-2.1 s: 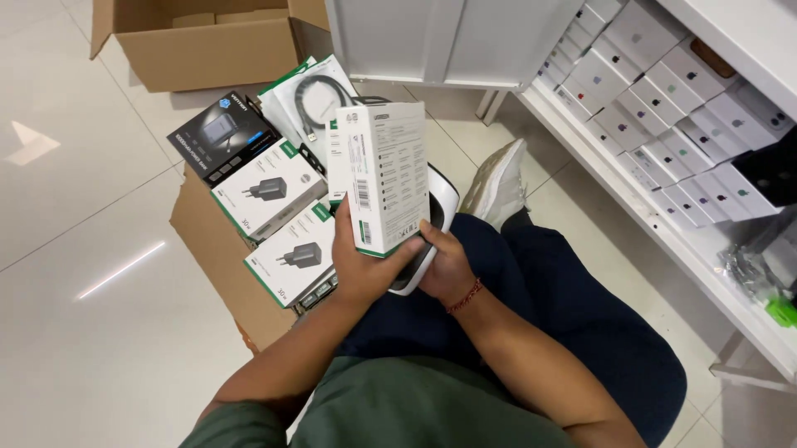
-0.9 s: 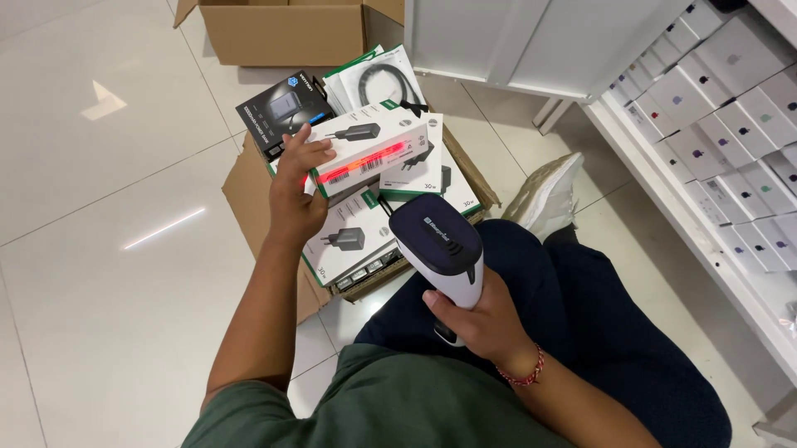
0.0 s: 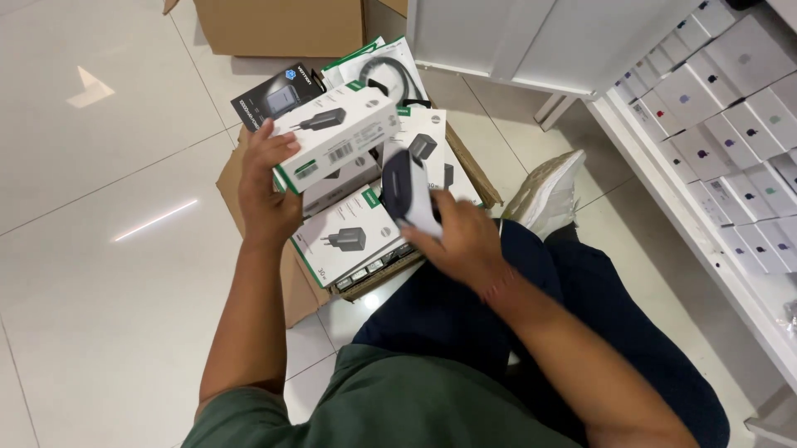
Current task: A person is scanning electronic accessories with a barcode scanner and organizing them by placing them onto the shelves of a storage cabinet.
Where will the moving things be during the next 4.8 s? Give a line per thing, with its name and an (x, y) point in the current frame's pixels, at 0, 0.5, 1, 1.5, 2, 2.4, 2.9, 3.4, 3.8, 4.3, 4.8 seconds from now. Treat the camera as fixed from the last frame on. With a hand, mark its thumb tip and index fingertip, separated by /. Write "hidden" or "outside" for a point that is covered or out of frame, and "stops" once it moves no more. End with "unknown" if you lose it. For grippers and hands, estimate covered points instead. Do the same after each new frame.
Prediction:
white and dark barcode scanner: (413, 202) (343, 183) (362, 180) (386, 172) (413, 163) stops
white and green charger box: (331, 134) (292, 135) (307, 134) (474, 122) (758, 227) outside outside outside outside outside outside
left hand: (307, 163)/(300, 152) (270, 169)/(255, 158) (285, 164)/(272, 154) (435, 147)/(425, 124) (689, 214)/(711, 185) (767, 193)/outside outside/(796, 1) (788, 17)/outside (762, 22)/outside (729, 30)/(711, 1) (713, 24)/outside
right hand: (400, 231)/(427, 203) (347, 206)/(349, 166) (368, 207)/(371, 149) (509, 170)/(585, 109) (769, 259)/outside outside outside outside outside outside outside

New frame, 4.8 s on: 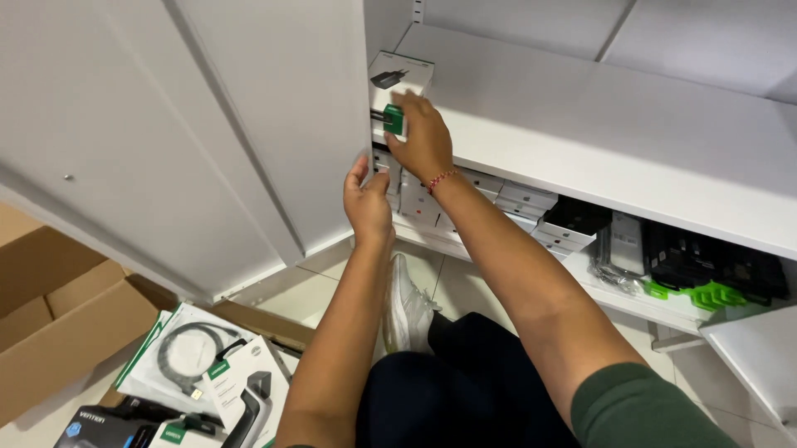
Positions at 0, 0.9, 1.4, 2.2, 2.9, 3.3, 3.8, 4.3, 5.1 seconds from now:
white and dark barcode scanner: (250, 418) outside (224, 441) (249, 386) (260, 376) (266, 372) outside outside (218, 436)
white and green charger box: (184, 437) (184, 437) outside outside outside (208, 432) (151, 438) (142, 439) outside
left hand: (384, 172)/(362, 158) outside outside outside outside outside outside outside outside
right hand: (388, 138)/(387, 102) outside outside/(223, 422) (243, 444)/(248, 407) (237, 412)/(247, 374) (248, 404)/(254, 370) outside outside outside/(231, 410)

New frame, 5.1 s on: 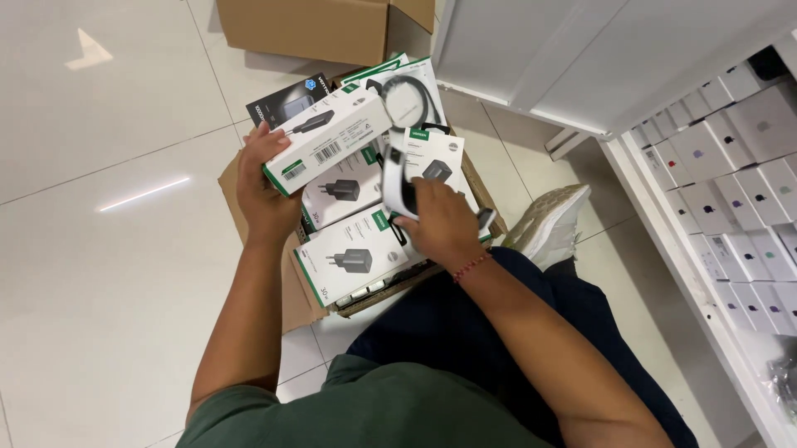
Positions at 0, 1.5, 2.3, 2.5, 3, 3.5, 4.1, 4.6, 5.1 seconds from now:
white and dark barcode scanner: (403, 190) (481, 207) stops
white and green charger box: (326, 137) (346, 154) (614, 176) (699, 183) outside outside outside outside outside
left hand: (316, 162)/(288, 146) (331, 174)/(309, 154) (602, 181)/(623, 160) (680, 187)/(705, 151) outside outside outside outside outside
right hand: (396, 216)/(415, 182) (400, 193)/(418, 162) (674, 214)/(698, 188) (763, 241)/outside outside outside outside outside outside

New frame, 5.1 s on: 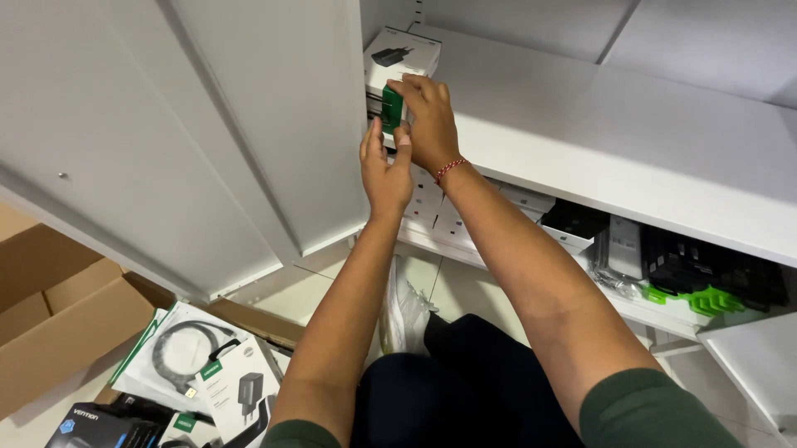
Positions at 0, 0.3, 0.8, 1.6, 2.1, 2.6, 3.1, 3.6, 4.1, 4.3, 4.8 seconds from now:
white and dark barcode scanner: (244, 433) (244, 433) (244, 433) outside (240, 389) (272, 384) (256, 387) (255, 385) outside outside outside
white and green charger box: (242, 387) (242, 387) (242, 387) (242, 387) (242, 387) (250, 390) (242, 387) (215, 400) (168, 438) outside (132, 442)
left hand: (405, 137)/(376, 117) (400, 134)/(373, 118) (348, 184)/(318, 157) outside outside/(162, 445) outside/(227, 400) (250, 442)/(229, 392) outside/(176, 430) outside outside outside
right hand: (413, 120)/(391, 81) (409, 127)/(400, 71) (396, 164)/(415, 113) outside (283, 405)/(273, 369) (285, 397)/(284, 364) (280, 405)/(272, 366) (287, 403)/(265, 353) (277, 447)/(279, 436) outside outside

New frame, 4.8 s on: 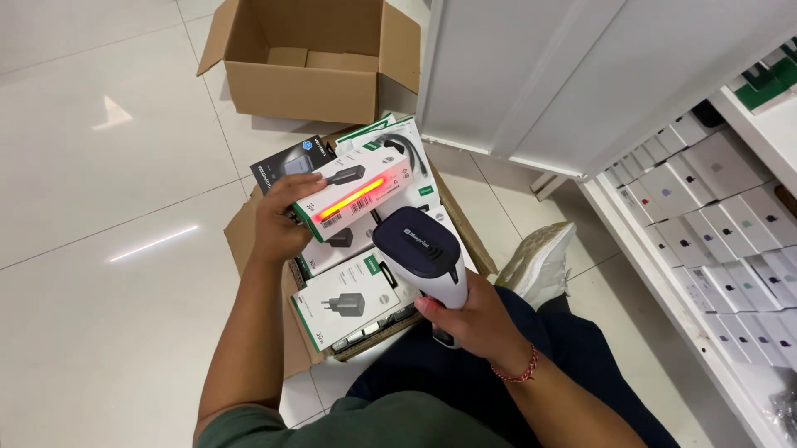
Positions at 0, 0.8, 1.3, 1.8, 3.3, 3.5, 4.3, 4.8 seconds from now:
white and dark barcode scanner: (430, 264) (426, 237) (396, 232) (400, 235) (516, 258) stops
white and green charger box: (352, 188) (342, 183) (334, 187) (341, 184) (765, 232) outside outside outside
left hand: (327, 216)/(324, 185) (317, 206)/(311, 179) (314, 210)/(305, 179) (323, 207)/(311, 177) (720, 223)/(787, 198) (772, 220)/outside outside outside
right hand: (420, 306)/(426, 307) (411, 274)/(427, 251) (396, 258)/(411, 231) (407, 266)/(422, 222) (795, 275)/outside outside outside outside

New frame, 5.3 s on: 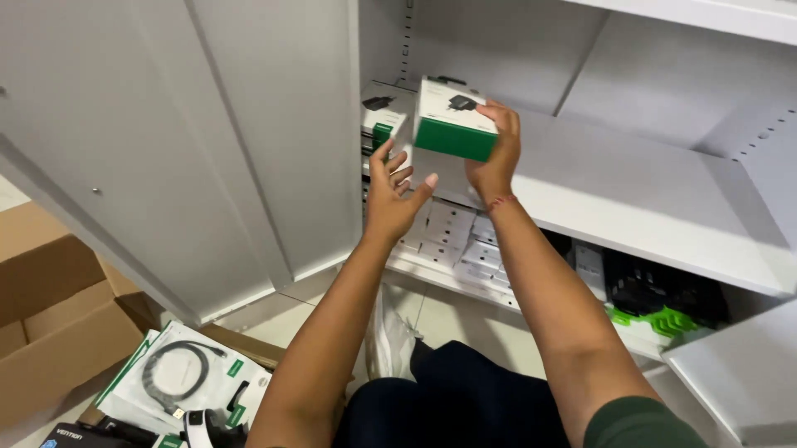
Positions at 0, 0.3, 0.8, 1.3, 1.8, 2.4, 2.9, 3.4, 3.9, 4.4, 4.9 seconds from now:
white and dark barcode scanner: (207, 431) (207, 431) (207, 431) (207, 431) (207, 431) (207, 431) (207, 431) outside outside (176, 439) (177, 426)
white and green charger box: (455, 118) (476, 150) (477, 155) (422, 115) (409, 103) (398, 101) stops
left hand: (436, 183)/(392, 143) (446, 184)/(395, 135) (449, 175)/(441, 148) (397, 133)/(409, 113) (380, 148)/(374, 120) (352, 215)/(354, 197) (235, 420)/(223, 392) outside outside outside outside/(198, 392)
right hand: (463, 131)/(482, 114) (468, 168)/(490, 137) (469, 182)/(471, 145) (432, 157)/(442, 113) (422, 144)/(417, 112) (410, 143)/(398, 103) (330, 298)/(326, 282) outside/(235, 422) outside/(249, 412) (247, 440)/(250, 389) (245, 426)/(261, 359)

